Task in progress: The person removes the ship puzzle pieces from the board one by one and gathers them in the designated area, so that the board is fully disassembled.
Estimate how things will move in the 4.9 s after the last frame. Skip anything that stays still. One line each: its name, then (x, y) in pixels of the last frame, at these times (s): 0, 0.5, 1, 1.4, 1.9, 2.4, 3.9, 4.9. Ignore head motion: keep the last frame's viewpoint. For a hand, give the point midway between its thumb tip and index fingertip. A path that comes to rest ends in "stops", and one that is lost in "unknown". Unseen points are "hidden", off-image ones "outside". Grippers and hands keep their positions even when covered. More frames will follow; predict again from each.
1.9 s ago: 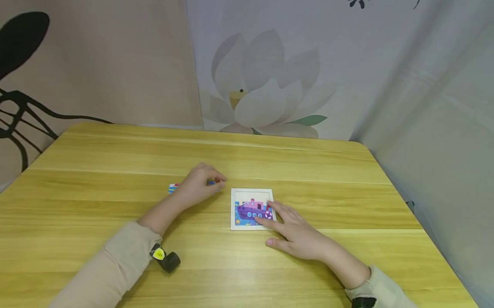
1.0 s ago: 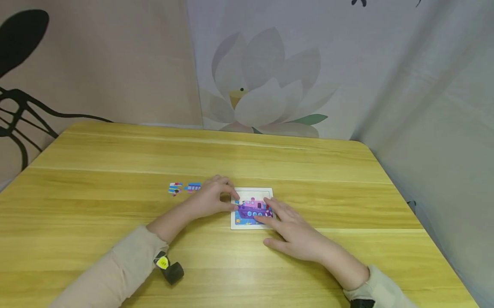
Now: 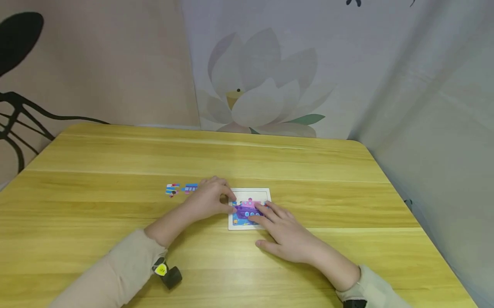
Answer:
purple ship-bow puzzle piece: (240, 207) (240, 207) (240, 206) (240, 206) (240, 206) (238, 196) (168, 205) (169, 206)
left hand: (232, 208) (232, 209) (232, 208) (232, 207) (232, 206) (229, 194) (160, 201) (161, 204)

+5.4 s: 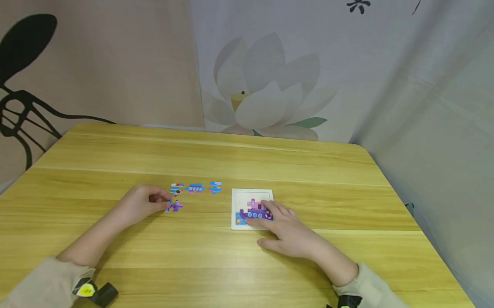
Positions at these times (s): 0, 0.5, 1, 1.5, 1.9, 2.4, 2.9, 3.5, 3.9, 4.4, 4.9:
pink ship-cabin puzzle piece: (253, 207) (253, 207) (253, 207) (253, 207) (253, 207) (254, 206) (254, 206) (254, 205) (254, 205) (251, 203) (234, 201)
left hand: (165, 203) (168, 198) (202, 196) (231, 201) (244, 202) (249, 205) (249, 205) (250, 204) (250, 200) (246, 195) (230, 193)

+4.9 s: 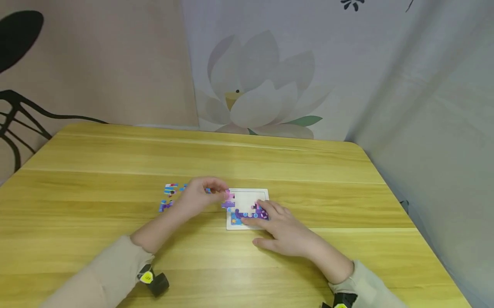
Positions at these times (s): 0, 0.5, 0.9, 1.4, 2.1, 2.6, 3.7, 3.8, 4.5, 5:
pink ship-cabin puzzle piece: (229, 201) (212, 202) (199, 203) (190, 204) (186, 206) stops
left hand: (225, 193) (208, 194) (196, 195) (188, 198) (183, 200) (184, 201) (189, 199) (191, 198) (214, 209) (228, 213)

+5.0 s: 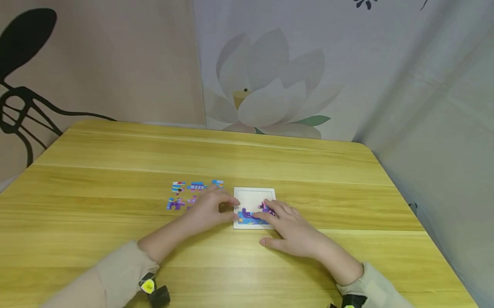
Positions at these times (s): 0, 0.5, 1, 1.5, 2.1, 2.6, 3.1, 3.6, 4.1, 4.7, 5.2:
left hand: (235, 212) (242, 217) (242, 217) (243, 217) (245, 213) (254, 204) (258, 206) (259, 206) (260, 209) (262, 205) (253, 198)

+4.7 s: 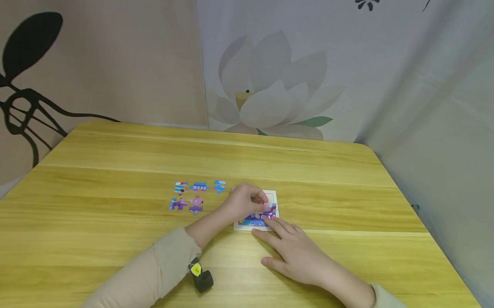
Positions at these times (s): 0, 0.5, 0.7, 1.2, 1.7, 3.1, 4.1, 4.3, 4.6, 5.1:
pink and blue ship-stern puzzle piece: (269, 208) (263, 201) (256, 199) (237, 199) (221, 202) (218, 206) hidden hidden hidden hidden
left hand: (263, 206) (255, 199) (248, 197) (231, 195) (214, 199) (217, 201) (241, 217) stops

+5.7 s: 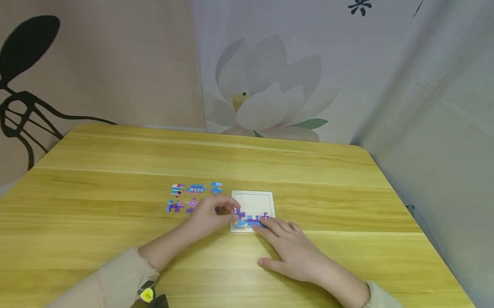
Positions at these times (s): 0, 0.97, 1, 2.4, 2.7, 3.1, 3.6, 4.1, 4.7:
blue and purple hull corner puzzle piece: (240, 220) (202, 223) (201, 223) (168, 224) stops
left hand: (235, 214) (199, 217) (198, 217) (166, 219) (166, 221) (166, 222) (168, 214) (182, 211) (215, 219)

